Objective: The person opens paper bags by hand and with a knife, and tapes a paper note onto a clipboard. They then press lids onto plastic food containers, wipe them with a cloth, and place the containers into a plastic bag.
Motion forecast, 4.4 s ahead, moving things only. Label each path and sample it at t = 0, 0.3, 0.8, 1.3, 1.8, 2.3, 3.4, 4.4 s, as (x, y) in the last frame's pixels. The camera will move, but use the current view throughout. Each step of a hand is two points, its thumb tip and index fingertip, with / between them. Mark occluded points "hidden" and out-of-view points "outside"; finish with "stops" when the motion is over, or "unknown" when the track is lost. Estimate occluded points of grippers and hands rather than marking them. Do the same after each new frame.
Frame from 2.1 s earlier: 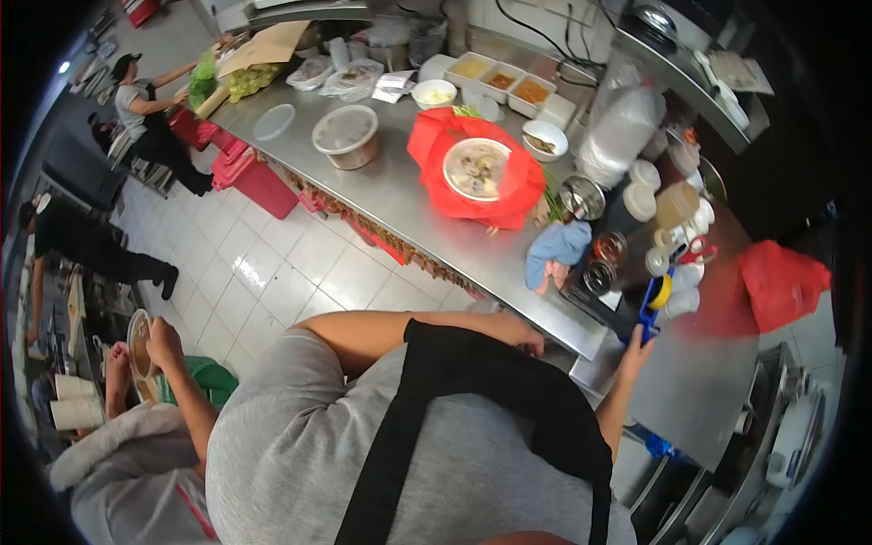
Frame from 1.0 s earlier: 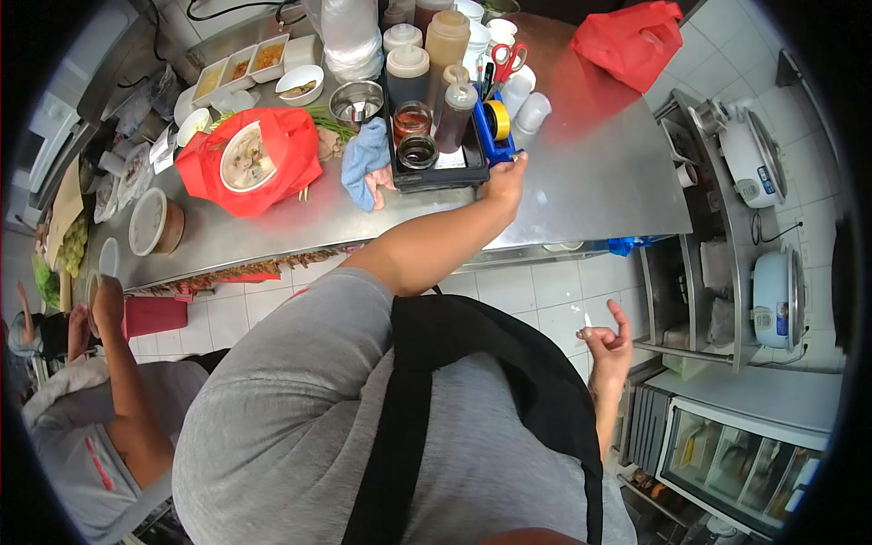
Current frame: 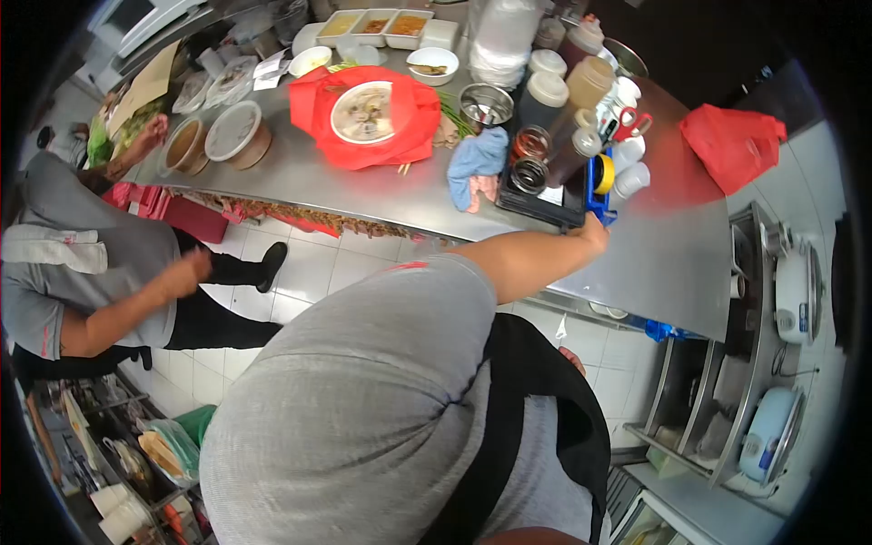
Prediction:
clear round plastic lid: (165, 157) (165, 157) (165, 157) (165, 157) (165, 157) (165, 157) (165, 157) (180, 111)
strip of clear tape: (563, 324) (505, 285) (353, 194) (214, 122) (244, 130) hidden hidden hidden
left hand: (603, 231)/(594, 228) (597, 234)/(585, 223) (483, 161)/(474, 155) (176, 169)/(158, 183) (210, 157)/(199, 159) (211, 149)/(214, 146) (170, 194)/(166, 198) (130, 129)/(139, 123)
right hand: (553, 355)/(559, 349) (543, 353)/(543, 351) (519, 293)/(519, 294) (260, 74)/(259, 59) (275, 114)/(275, 112) (250, 89)/(251, 108) (262, 52)/(266, 50) (157, 113)/(168, 103)

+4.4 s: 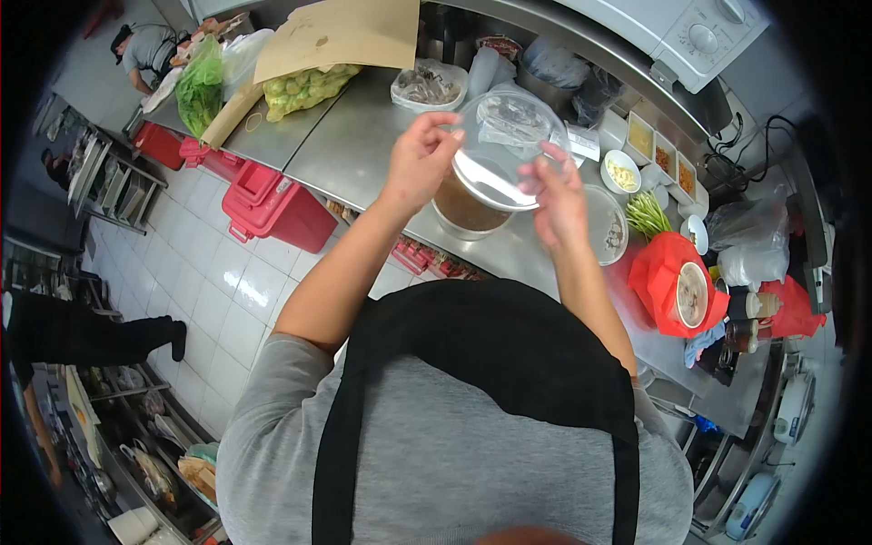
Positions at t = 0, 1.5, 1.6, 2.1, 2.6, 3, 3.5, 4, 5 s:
clear round plastic lid: (510, 150) (611, 228) (611, 231) (605, 227) (562, 207) (632, 267) (624, 266) (625, 279) (504, 201)
left hand: (445, 129)/(450, 124) (457, 119)/(479, 143) (465, 134)/(477, 137) (461, 203)/(501, 198) (468, 163)/(480, 147) (546, 155)/(512, 190) (516, 153)/(484, 169) (555, 158)/(524, 193) (434, 129)/(443, 111)
right hand: (541, 159)/(541, 144) (637, 255)/(633, 241) (640, 256)/(635, 243) (633, 251)/(630, 237) (600, 223)/(594, 208) (626, 257)/(622, 238) (635, 265)/(627, 247) (633, 278)/(628, 259) (553, 196)/(550, 188)

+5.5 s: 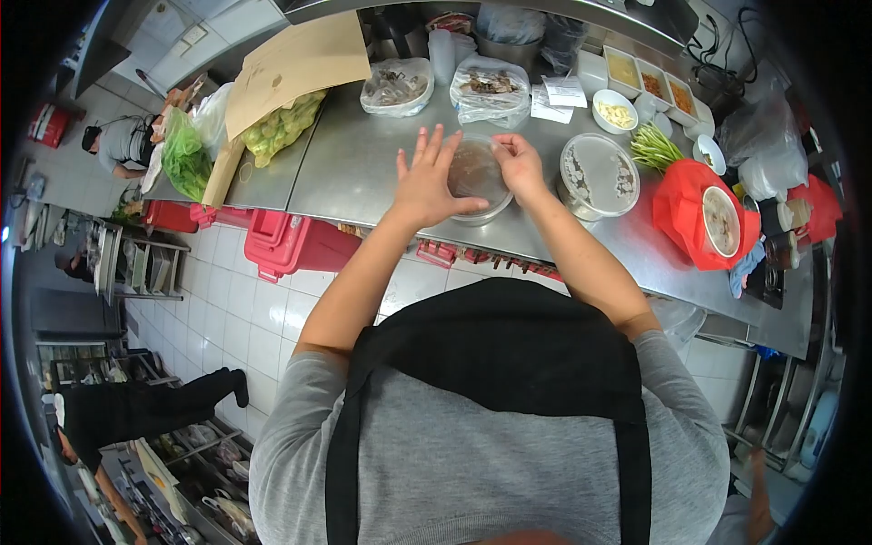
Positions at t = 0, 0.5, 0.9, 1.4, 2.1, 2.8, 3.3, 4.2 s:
clear plastic tub of brown soup: (473, 183) (476, 181) (475, 176) (468, 163) stops
clear round plastic lid: (473, 176) (476, 176) (475, 172) (469, 157) stops
light blue cloth: (745, 270) (745, 270) (745, 270) (745, 270) (745, 270) (752, 264) (745, 306) (540, 222)
left hand: (479, 205)/(456, 134) (486, 215)/(465, 137) (486, 220)/(473, 134) (464, 202)/(479, 122) (552, 319)/(560, 304) (621, 326)/(637, 301) (689, 278)/(717, 267) (471, 226)/(465, 139)
right hand: (492, 143)/(492, 141) (493, 137)/(494, 141) (507, 129)/(507, 123) (581, 275)/(585, 271) (676, 378)/(673, 363) (741, 294)/(745, 285) (769, 309)/(773, 303) (551, 207)/(548, 192)

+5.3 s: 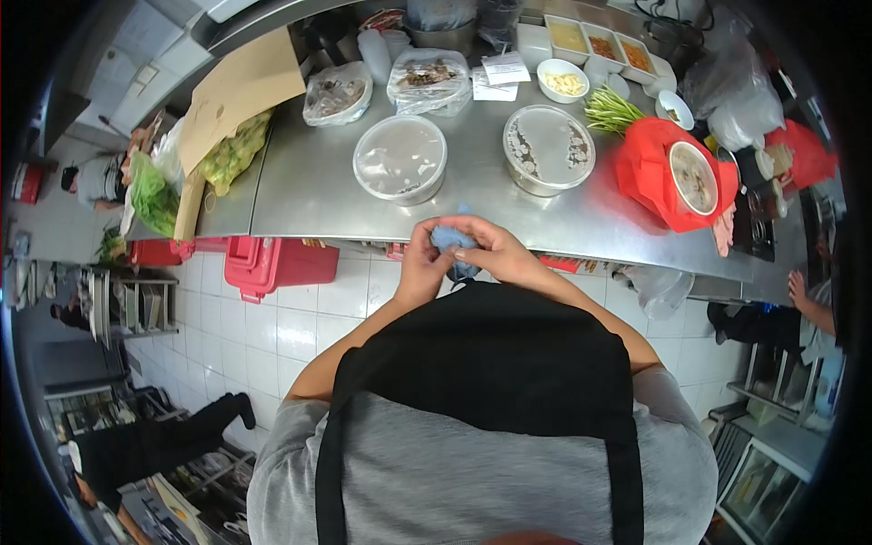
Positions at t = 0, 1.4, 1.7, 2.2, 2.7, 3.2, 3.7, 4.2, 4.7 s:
clear plastic tub of brown soup: (401, 162) (399, 165) (397, 169) (382, 176) (395, 169) (403, 166) stops
clear round plastic lid: (399, 155) (397, 158) (394, 163) (381, 169) (393, 163) (400, 159) stops
light blue cloth: (455, 247) (464, 183) (465, 168) (363, 261) (365, 170) (330, 207) (583, 234) (687, 315) (708, 224)
left hand: (456, 244)/(442, 215) (357, 168)/(363, 161) (371, 189)/(369, 190) (336, 248)/(324, 233) (358, 173)/(351, 151) (327, 226)/(315, 208) (582, 269)/(600, 253) (706, 331)/(721, 323) (734, 273)/(742, 269)
right hand: (455, 251)/(444, 221) (445, 147)/(442, 128) (442, 184)/(450, 162) (427, 219)/(421, 205) (427, 197)/(420, 178) (454, 227)/(446, 204) (622, 285)/(603, 285) (716, 323)/(711, 311) (788, 287)/(783, 287)

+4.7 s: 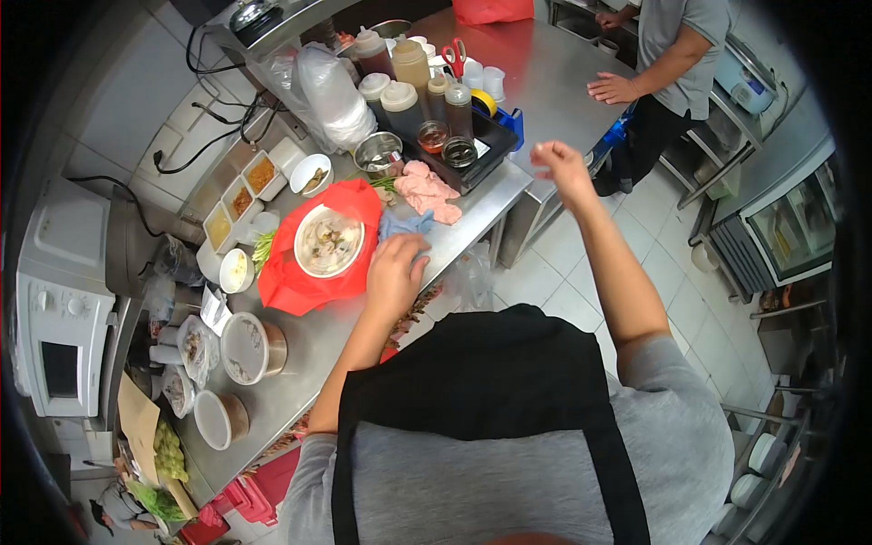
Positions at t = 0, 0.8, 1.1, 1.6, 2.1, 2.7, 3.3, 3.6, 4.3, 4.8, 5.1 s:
strip of clear tape: hidden hidden hidden hidden hidden (231, 440) (214, 417) hidden hidden hidden hidden
left hand: (423, 261)/(425, 248) (521, 119)/(534, 128) (509, 109)/(518, 121) (510, 128)/(500, 136) (479, 179)/(469, 178) (234, 503)/(230, 518) (224, 442)/(215, 453) (224, 450)/(210, 455) (199, 442)/(205, 417) (197, 436)/(201, 411) (186, 465)/(178, 449)
right hand: (537, 146)/(534, 154) (511, 102)/(511, 78) (656, 154)/(647, 122) (586, 231)/(583, 215) (544, 253)/(528, 242) (234, 386)/(220, 377) (218, 390)/(209, 384) (203, 368)/(198, 365) (193, 382)/(205, 395) (194, 383)/(200, 383) (170, 385)/(153, 363)

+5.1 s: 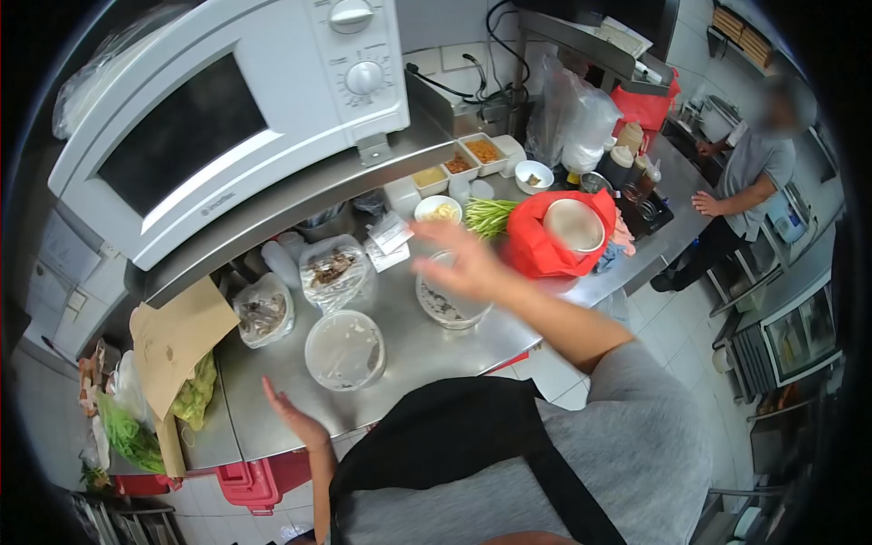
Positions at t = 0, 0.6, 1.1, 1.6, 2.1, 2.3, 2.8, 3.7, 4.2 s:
clear plastic bag: hidden (551, 69) (358, 297) (357, 294) (338, 353) (351, 377) (362, 372) (371, 404) (344, 410)
left hand: (281, 406)/(263, 381) (378, 363)/(332, 320) (359, 370)/(314, 341) (285, 437)/(214, 406) (351, 400)/(340, 398) (385, 424)/(363, 411) (343, 416)/(316, 402) (330, 437)/(301, 431) (320, 456)/(306, 427)
right hand: (420, 268)/(411, 229) (520, 120)/(515, 100) (500, 225)/(484, 204) (408, 318)/(418, 310) (405, 362)/(395, 336) (374, 315)/(361, 294) (408, 349)/(369, 312) (410, 366)/(376, 350) (380, 366)/(360, 364)

